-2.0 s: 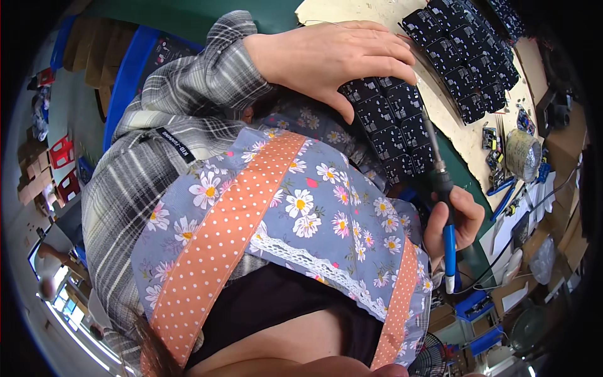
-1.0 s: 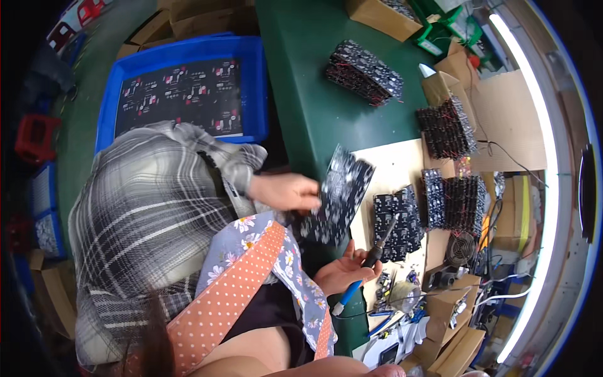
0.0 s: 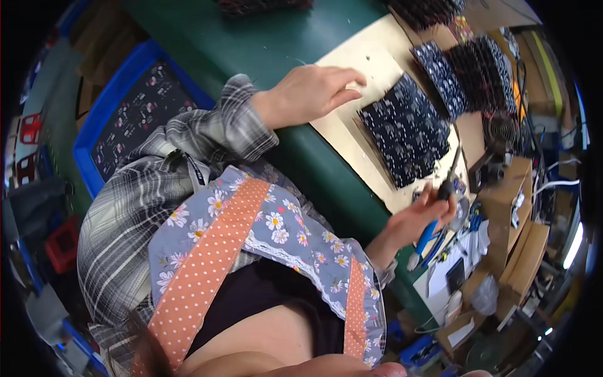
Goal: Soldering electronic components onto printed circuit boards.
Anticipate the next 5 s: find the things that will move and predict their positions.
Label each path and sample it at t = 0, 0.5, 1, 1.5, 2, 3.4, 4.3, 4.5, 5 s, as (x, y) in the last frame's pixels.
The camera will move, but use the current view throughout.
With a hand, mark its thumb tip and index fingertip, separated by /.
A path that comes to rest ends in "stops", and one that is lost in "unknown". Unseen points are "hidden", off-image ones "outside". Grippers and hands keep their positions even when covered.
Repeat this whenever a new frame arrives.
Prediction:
blue-handled soldering iron: (443, 195) (441, 194) (402, 177) (399, 174) (398, 177) (398, 179) (394, 179) stops
thin solder wire: (294, 59) (314, 89) (335, 122) (328, 122) (367, 99) (368, 98) (327, 78) (324, 76) (317, 68)
left hand: (358, 97)/(364, 84) (362, 129)/(375, 107) (371, 177)/(377, 169) (367, 173)/(378, 163) (367, 104)/(361, 96) (364, 99)/(359, 93) (377, 114)/(375, 109) (374, 112)/(372, 108) (371, 106)/(368, 100)
right hand: (448, 206)/(449, 197) (449, 206)/(448, 194) (376, 176)/(390, 169) (380, 176)/(388, 176) (388, 185)/(408, 176) (388, 187)/(406, 178) (384, 185)/(403, 177) stops

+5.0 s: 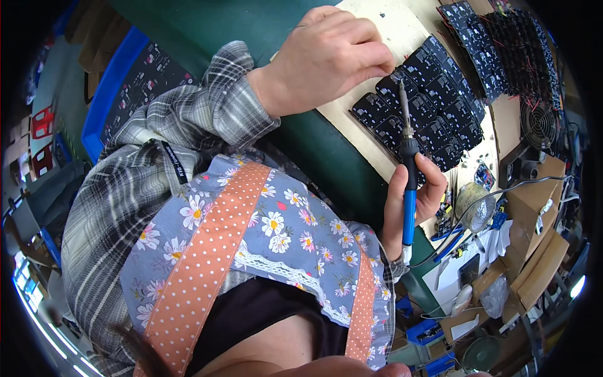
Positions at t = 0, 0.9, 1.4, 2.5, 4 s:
blue-handled soldering iron: (409, 160) (413, 162) (415, 164) (445, 213) (423, 174)
thin solder wire: (306, 25) (325, 35) (382, 74) (326, 40) (339, 41)
left hand: (384, 71)/(379, 63) (392, 82)/(390, 75) (375, 78)/(373, 67) (404, 93)/(400, 87) (407, 99)/(402, 88)
right hand: (397, 166)/(421, 157) (402, 169)/(423, 161) (403, 173)/(425, 162) (439, 220)/(454, 216) (412, 182)/(432, 175)

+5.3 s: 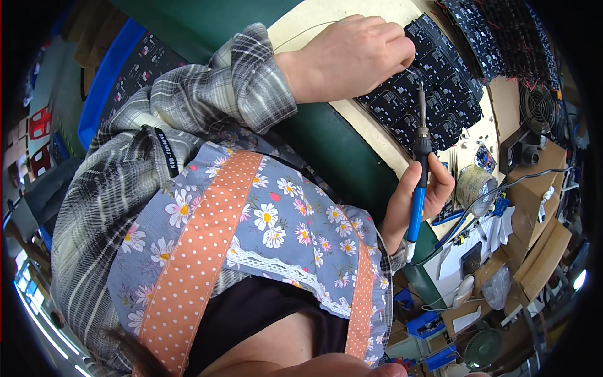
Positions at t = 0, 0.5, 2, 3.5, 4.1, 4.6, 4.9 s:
blue-handled soldering iron: (422, 156) (414, 155) (426, 154) (423, 170) (420, 169) stops
thin solder wire: (332, 22) (345, 27) (333, 25) (353, 31) (361, 35) (353, 33) (352, 29)
left hand: (399, 69)/(397, 61) (404, 73)/(403, 69) (398, 73)/(398, 67) (410, 87)/(409, 81) (416, 92)/(415, 86) (408, 87)/(408, 81) (412, 88)/(412, 80)
right hand: (411, 164)/(432, 159) (405, 161)/(425, 154) (415, 161)/(437, 155) (413, 176)/(434, 173) (408, 173)/(430, 169) stops

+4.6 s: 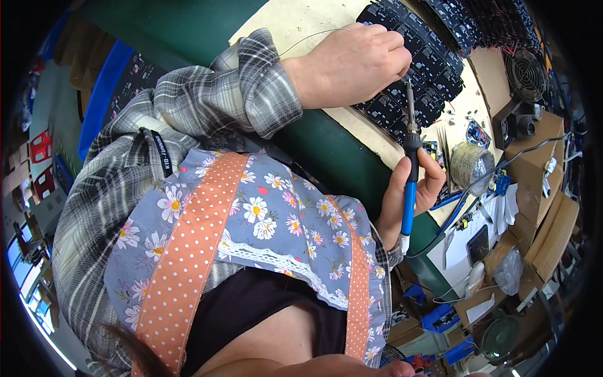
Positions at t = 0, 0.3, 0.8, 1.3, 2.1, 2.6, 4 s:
blue-handled soldering iron: (412, 155) (414, 158) (416, 159) (422, 169) (436, 189) (415, 198) (420, 200)
thin solder wire: (334, 29) (333, 26) (336, 26) (316, 30) (363, 41) (351, 81) (373, 94)
left hand: (394, 75)/(393, 69) (397, 75)/(396, 67) (398, 74)/(397, 68) (389, 75)/(391, 66) (415, 97)/(414, 92) (350, 81)/(348, 76) (360, 90)/(363, 83)
right hand: (401, 160)/(422, 153) (405, 163)/(425, 155) (406, 164)/(427, 158) (411, 172)/(432, 165) (432, 194)/(445, 191) (416, 203)/(421, 200) (418, 199)/(429, 202)

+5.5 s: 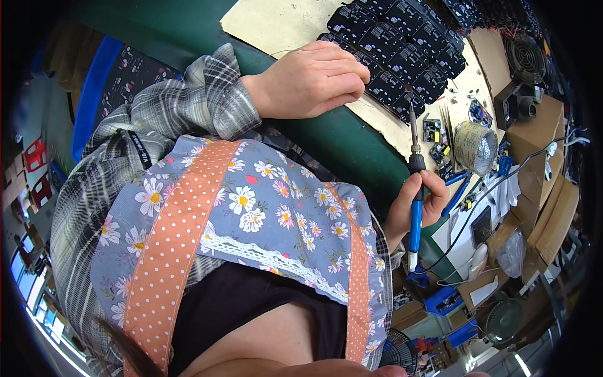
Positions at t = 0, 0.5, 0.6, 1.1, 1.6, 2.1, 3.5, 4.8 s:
blue-handled soldering iron: (416, 174) (458, 212) (458, 207) (402, 155) (397, 151) (401, 157) (385, 138) (372, 124)
thin solder wire: (300, 50) (304, 24) (304, 21) (297, 22) (307, 28) (340, 62) (280, 21) (325, 42)
left hand: (349, 97)/(353, 90) (369, 77)/(369, 69) (377, 73)/(373, 65) (360, 68)/(358, 64) (364, 75)/(365, 69) (337, 67)/(339, 60) (347, 60)/(345, 53) (321, 43)/(312, 38)
right hand: (414, 173)/(424, 176) (469, 212)/(469, 214) (461, 209)/(463, 211) (399, 158)/(412, 156) (395, 154)/(407, 152) (399, 160)/(410, 158) (377, 142)/(396, 139) (363, 125)/(381, 122)

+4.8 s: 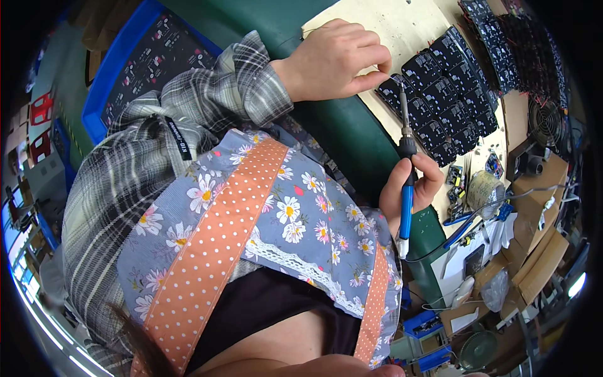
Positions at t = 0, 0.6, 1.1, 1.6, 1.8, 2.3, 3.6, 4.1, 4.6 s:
blue-handled soldering iron: (408, 158) (408, 159) (409, 162) (409, 163) (409, 161) (454, 238) (458, 214) (421, 186) (419, 169)
black circuit board panel: (439, 97) (439, 97) (439, 97) (439, 97) (439, 97) (439, 97) (453, 94) (434, 83) (435, 87)
thin solder wire: (386, 74) (392, 75) (389, 62) (393, 69) (389, 69) (389, 51) (375, 31) (336, 12) hidden
left hand: (381, 74)/(376, 67) (385, 78)/(380, 69) (388, 65)/(383, 56) (383, 69)/(382, 61) (381, 69)/(378, 62) (377, 46)/(374, 41) (416, 106)/(464, 90) (406, 81)/(405, 75) (418, 91)/(410, 85)
right hand: (399, 158)/(416, 159) (400, 157)/(418, 159) (403, 164)/(420, 165) (405, 165)/(421, 167) (405, 162)/(421, 165) (462, 239)/(462, 237) (462, 216)/(462, 216) (406, 187)/(424, 188) (405, 173)/(416, 170)

